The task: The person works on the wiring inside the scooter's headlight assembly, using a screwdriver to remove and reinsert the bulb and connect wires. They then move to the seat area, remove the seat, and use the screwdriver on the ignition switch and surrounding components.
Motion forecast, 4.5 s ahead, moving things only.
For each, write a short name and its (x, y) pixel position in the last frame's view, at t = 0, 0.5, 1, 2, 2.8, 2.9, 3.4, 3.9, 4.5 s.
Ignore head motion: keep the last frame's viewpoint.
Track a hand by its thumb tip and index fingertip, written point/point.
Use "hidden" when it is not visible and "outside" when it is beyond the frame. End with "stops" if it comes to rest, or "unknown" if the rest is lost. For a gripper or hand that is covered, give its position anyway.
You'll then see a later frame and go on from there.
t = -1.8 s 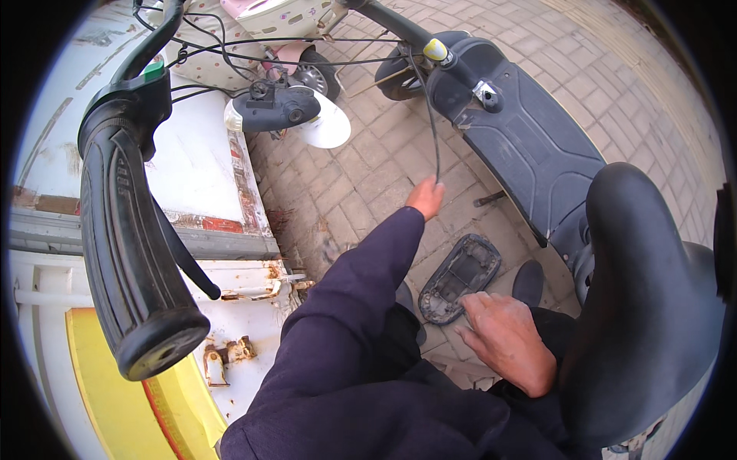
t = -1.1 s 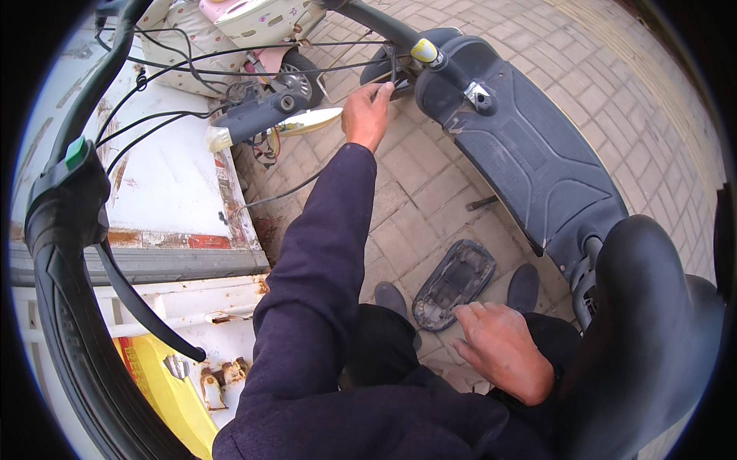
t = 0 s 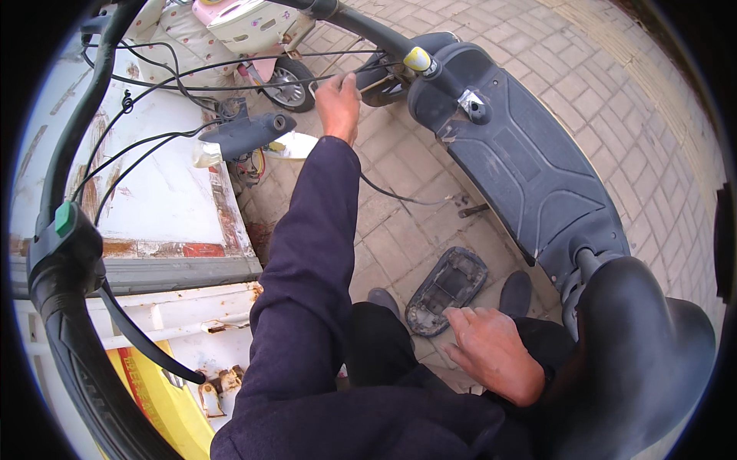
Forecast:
black cable with frayed wire end: (364, 177) (350, 172) (362, 166) (369, 165) (356, 158) stops
left hand: (352, 75)/(356, 77) (358, 64)/(358, 66) (357, 61)/(357, 63) (371, 63)/(363, 66) (483, 172)/(484, 179) (483, 171)/(484, 179) (499, 186)/(504, 199) (531, 220)/(529, 232) (537, 230)/(535, 238)
right hand: (449, 343)/(457, 324) (451, 345)/(457, 320) (451, 344)/(455, 312) (443, 339)/(452, 321) (462, 359)/(470, 336) (463, 359)/(470, 336) (459, 358)/(467, 339) (461, 358)/(468, 342) (467, 357)/(475, 342)

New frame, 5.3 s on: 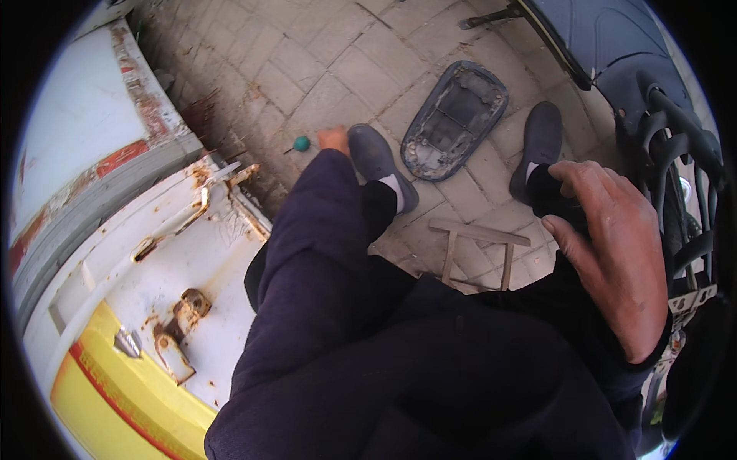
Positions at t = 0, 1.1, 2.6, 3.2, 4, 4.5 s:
green-handled screwdriver: (301, 144) (323, 155) (627, 254) (616, 240) (616, 254) (613, 250)
left hand: (348, 133)/(339, 130) (314, 152)/(311, 153) (509, 47)/(491, 49) (505, 49)/(488, 50) (508, 58)/(489, 59) (503, 59)/(487, 58)
right hand: (564, 225)/(563, 171) (549, 218)/(554, 187) (680, 300)/(682, 302) (683, 324)/(685, 314) (675, 346)/(682, 330) (679, 338)/(684, 322)

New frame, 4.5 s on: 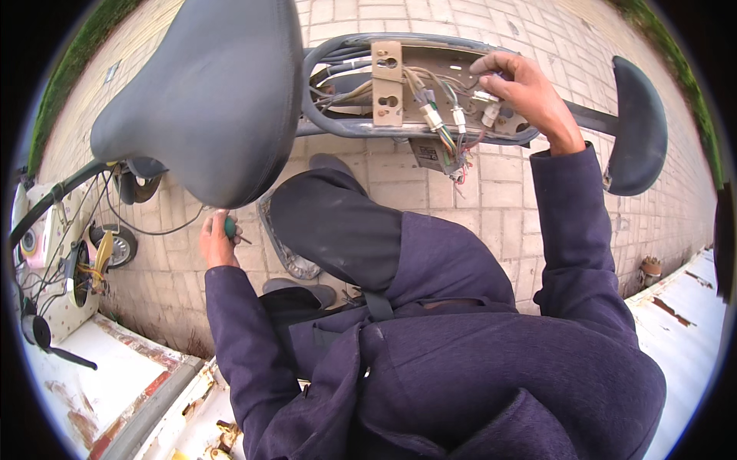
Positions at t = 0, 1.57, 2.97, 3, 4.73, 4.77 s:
green-handled screwdriver: (231, 229) (239, 237) (220, 206) (219, 205) (187, 4) (189, 2)
left hand: (222, 208)/(226, 211) (250, 229)/(252, 227) (198, 197)/(203, 182) (195, 198)/(201, 184) (91, 356)/(82, 329) (84, 383)/(70, 354)
right hand: (484, 81)/(475, 71) (434, 90)/(439, 85) (213, 227)/(200, 203) (215, 226)/(204, 202) (188, 15)/(181, 1) (189, 17)/(184, 3)

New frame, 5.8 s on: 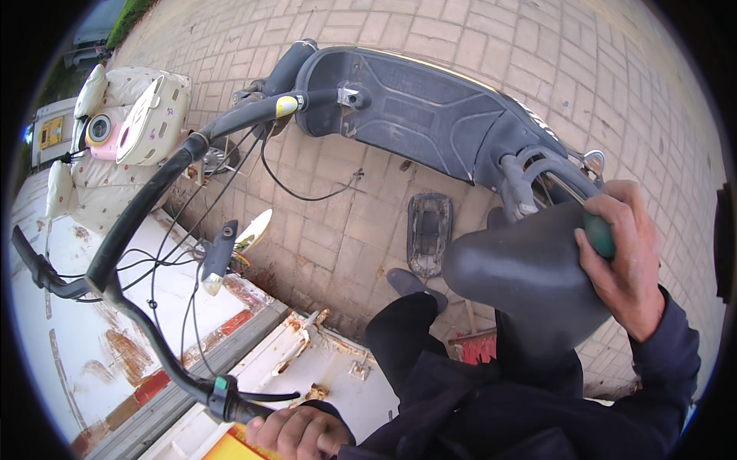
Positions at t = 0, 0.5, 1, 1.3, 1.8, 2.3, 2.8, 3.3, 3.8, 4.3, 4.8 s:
green-handled screwdriver: (598, 235) (569, 215) (560, 213) (556, 211) (548, 209) (546, 205) (683, 239) (697, 312) (682, 301) (687, 238) hidden
dark gray electric scooter: (449, 124) (452, 119) (462, 126) (463, 125) (468, 119) (471, 122) (555, 121) (472, 122) (487, 136) (500, 134) (479, 129)
left hand: (311, 422)/(312, 419) (299, 385)/(292, 399) (272, 371)/(268, 376) (274, 372)/(267, 368) (287, 375)/(286, 371) (285, 373)/(284, 366) (469, 281)/(425, 235) (537, 234)/(459, 186) (565, 241)/(512, 198) (574, 236)/(489, 242) (551, 253)/(482, 259)
right hand: (587, 235)/(592, 202) (562, 222)/(575, 186) (543, 219)/(547, 194) (541, 216)/(547, 196) (545, 215)/(559, 186) (545, 210)/(558, 185) (681, 243)/(684, 217) (704, 302)/(697, 302) (687, 288)/(682, 292) (688, 224)/(682, 228) unknown

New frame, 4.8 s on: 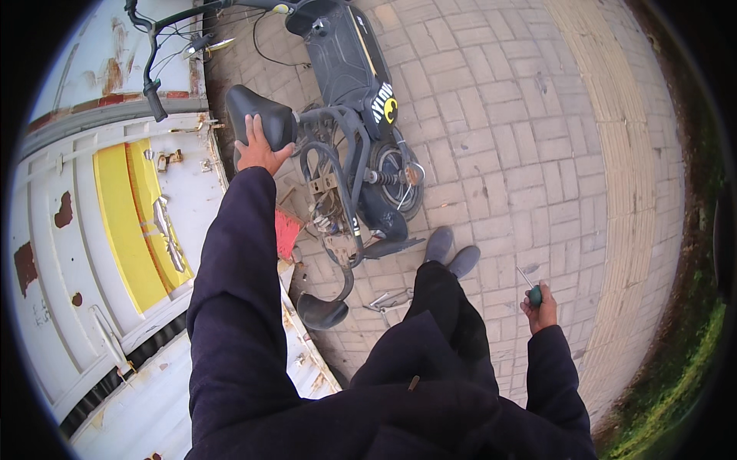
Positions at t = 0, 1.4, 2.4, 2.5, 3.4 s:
green-handled screwdriver: (534, 294) outside (392, 28) (380, 28) (374, 29)
dark gray electric scooter: (343, 83) (340, 61) stops
left hand: (292, 146)/(256, 114) (371, 46)/(354, 65) (365, 31)/(333, 40) (365, 31)/(333, 39) (357, 32)/(342, 44)
right hand: (542, 283)/(535, 288) outside (383, 27)/(386, 32) (368, 28)/(370, 34) (364, 33)/(369, 37)

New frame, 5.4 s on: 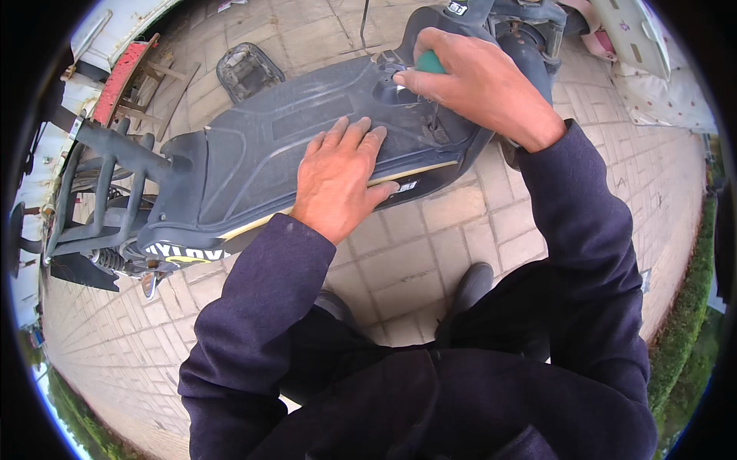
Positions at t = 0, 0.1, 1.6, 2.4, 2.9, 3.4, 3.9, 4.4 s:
green-handled screwdriver: (428, 64) (427, 65) (428, 66) (436, 75) (435, 78) (451, 91) (450, 88) (442, 97)
right hand: (406, 76)/(438, 62) (404, 77)/(436, 62) (405, 72)/(438, 59) (419, 86)/(436, 62) (416, 88)/(436, 65) (444, 104)/(441, 82) (444, 102)/(438, 77) (445, 104)/(430, 84)

